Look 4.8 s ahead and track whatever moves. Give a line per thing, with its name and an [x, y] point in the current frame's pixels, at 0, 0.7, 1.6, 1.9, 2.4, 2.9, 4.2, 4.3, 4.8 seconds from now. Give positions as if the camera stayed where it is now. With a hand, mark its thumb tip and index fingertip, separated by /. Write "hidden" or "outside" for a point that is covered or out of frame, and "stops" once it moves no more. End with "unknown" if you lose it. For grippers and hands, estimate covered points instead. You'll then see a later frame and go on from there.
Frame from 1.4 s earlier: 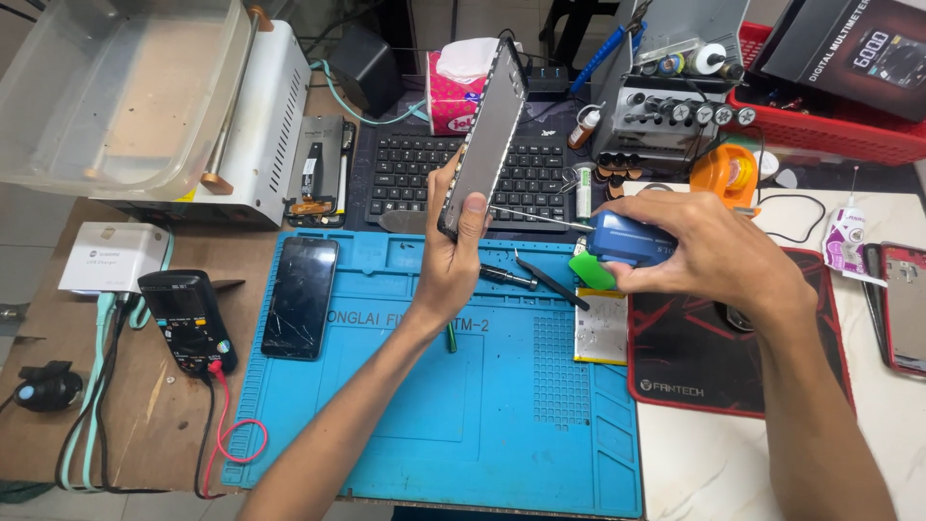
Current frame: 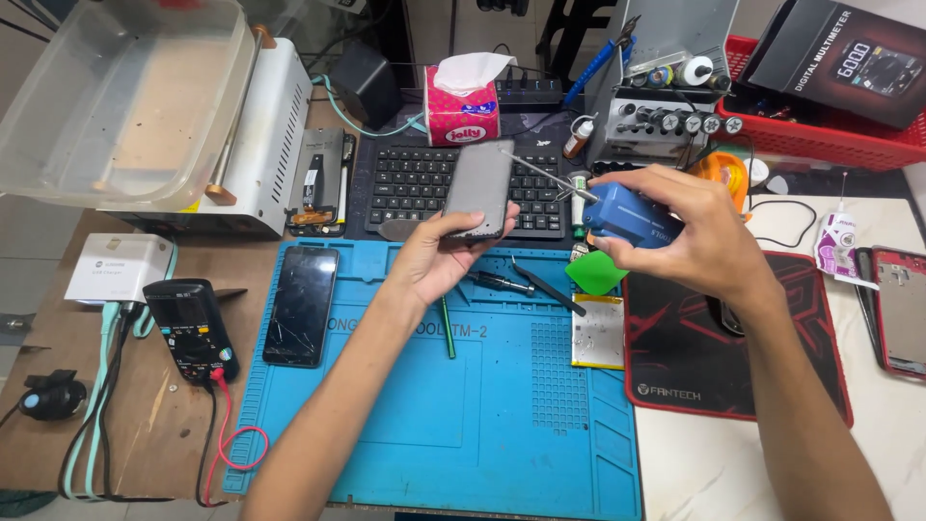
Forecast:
gray phone frame with black edges: [479, 190] [431, 154] [430, 169] [434, 168] [435, 170] stops
blue electric glue remover with metal rod: [631, 219] [604, 242] [599, 247] [595, 251] [593, 256] stops
left hand: [483, 218]/[500, 198] [404, 165]/[456, 151] [406, 165]/[407, 122] [415, 170]/[410, 121] [415, 170]/[412, 125] [412, 166]/[415, 124] [419, 166]/[426, 124] stops
right hand: [598, 246]/[596, 187] [583, 272]/[579, 218] [583, 277]/[577, 226] [580, 280]/[576, 229] [581, 285]/[582, 246] [580, 283]/[579, 241] [582, 286]/[589, 257] stops

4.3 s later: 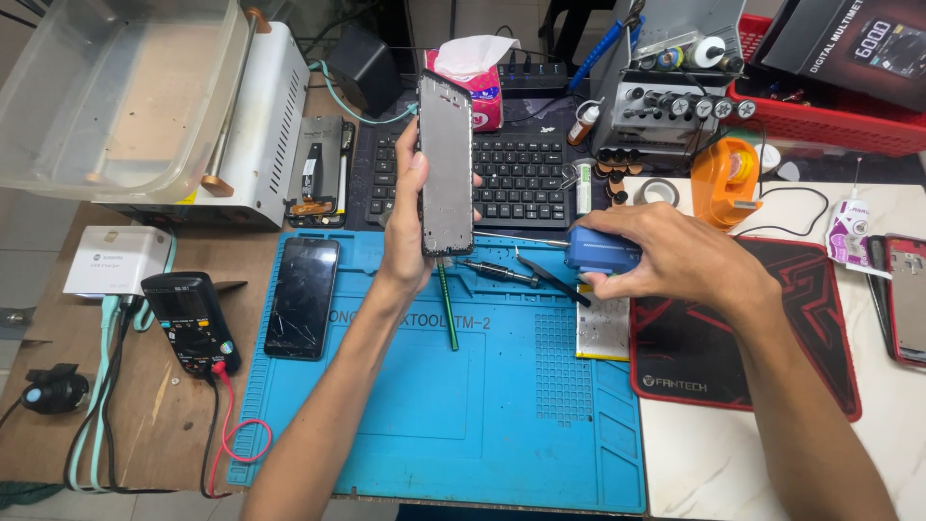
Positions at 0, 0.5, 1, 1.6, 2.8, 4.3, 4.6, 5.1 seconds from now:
gray phone frame with black edges: [446, 164] [443, 166] [438, 161] [557, 234] [594, 255] [586, 203] [576, 159] [516, 185]
blue electric glue remover with metal rod: [602, 252] [602, 255] [603, 254] [603, 248] [633, 256] [632, 225] [607, 213] [587, 257]
left hand: [423, 160]/[429, 116] [418, 158]/[424, 117] [407, 155]/[423, 118] [528, 227]/[529, 184] [507, 231]/[502, 232] [524, 229]/[534, 236] [517, 221]/[537, 193] [443, 161]/[477, 163]
right hand: [591, 280]/[597, 253] [590, 283]/[591, 256] [593, 286]/[591, 255] [586, 255]/[558, 236] [619, 273]/[585, 236] [617, 233]/[590, 211] [600, 196]/[576, 176] [557, 290]/[556, 233]

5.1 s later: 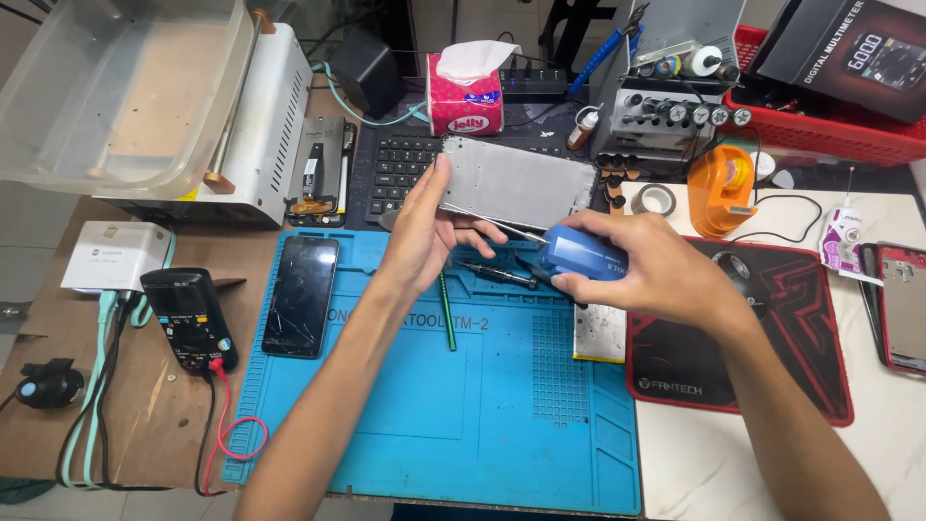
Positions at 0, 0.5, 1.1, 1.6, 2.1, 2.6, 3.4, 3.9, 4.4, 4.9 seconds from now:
gray phone frame with black edges: [515, 185] [534, 196] [536, 207] [536, 206] [538, 205] [536, 201] [537, 202] stops
left hand: [444, 160]/[478, 163] [455, 167]/[509, 184] [466, 174]/[519, 210] [466, 175]/[517, 207] [466, 176]/[517, 208] [463, 176]/[517, 198] [465, 175]/[520, 199] [463, 175]/[519, 197] [467, 176]/[522, 204] [468, 179]/[519, 215]
right hand: [554, 289]/[554, 233] [564, 288]/[575, 241] [564, 292]/[573, 247] [563, 294]/[569, 247] [563, 291]/[571, 246] [562, 286]/[571, 244] [560, 289]/[565, 244] [562, 286]/[566, 245] [560, 292]/[569, 251] [566, 295]/[570, 252]

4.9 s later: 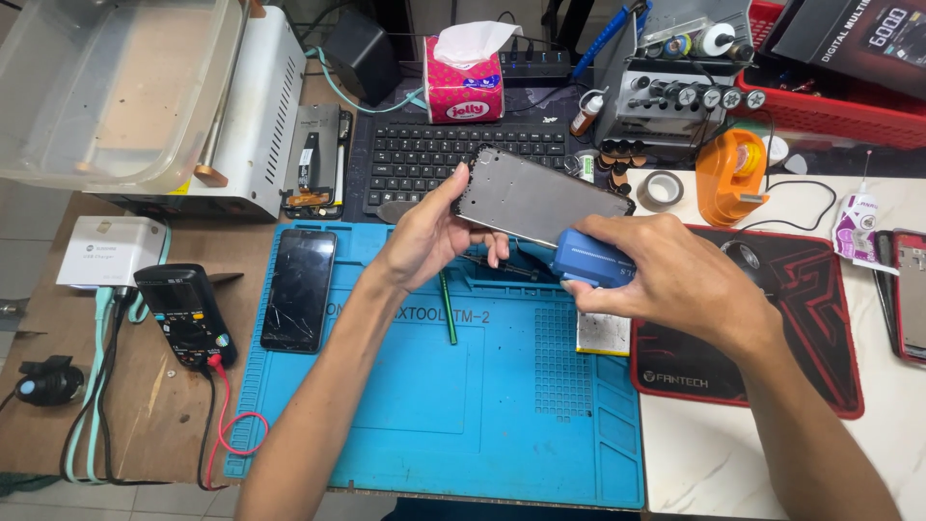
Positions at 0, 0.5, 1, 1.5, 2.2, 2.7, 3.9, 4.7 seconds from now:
gray phone frame with black edges: [543, 200] [541, 197] [543, 199] [548, 197] [547, 179] [530, 163] [517, 164] [497, 135]
blue electric glue remover with metal rod: [593, 260] [603, 262] [603, 260] [599, 265] [629, 253] [648, 242] [672, 242] [665, 229]
left hand: [466, 170]/[520, 207] [462, 167]/[520, 198] [462, 169]/[521, 194] [468, 169]/[524, 198] [448, 166]/[518, 187] [433, 157]/[502, 166] [405, 144]/[482, 163] [436, 159]/[436, 142]
right hand: [569, 290]/[573, 244] [575, 294]/[584, 244] [576, 292]/[586, 242] [574, 297]/[578, 249] [600, 284]/[604, 236] [621, 277]/[623, 216] [645, 281]/[647, 207] [631, 266]/[637, 206]

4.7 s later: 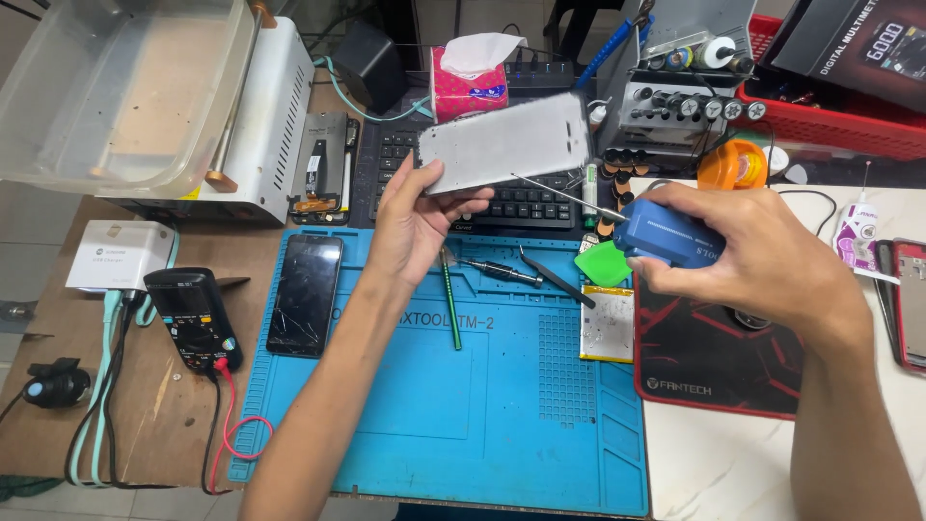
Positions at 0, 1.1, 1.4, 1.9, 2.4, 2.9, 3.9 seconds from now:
gray phone frame with black edges: [503, 143] [430, 187] [446, 185] [450, 189] [452, 193] stops
blue electric glue remover with metal rod: [668, 236] [589, 250] [585, 242] [602, 227] [603, 228] stops
left hand: [443, 166]/[443, 150] [459, 187]/[461, 174] [469, 190]/[483, 161] [420, 144]/[487, 172] [430, 157]/[480, 176] [433, 161]/[483, 185] [438, 154]/[486, 165]
right hand: [636, 272]/[641, 214] [555, 263]/[563, 224] [554, 269]/[565, 216] [567, 254]/[584, 198] [567, 257]/[585, 196] [569, 263]/[586, 202] [581, 263]/[592, 212]

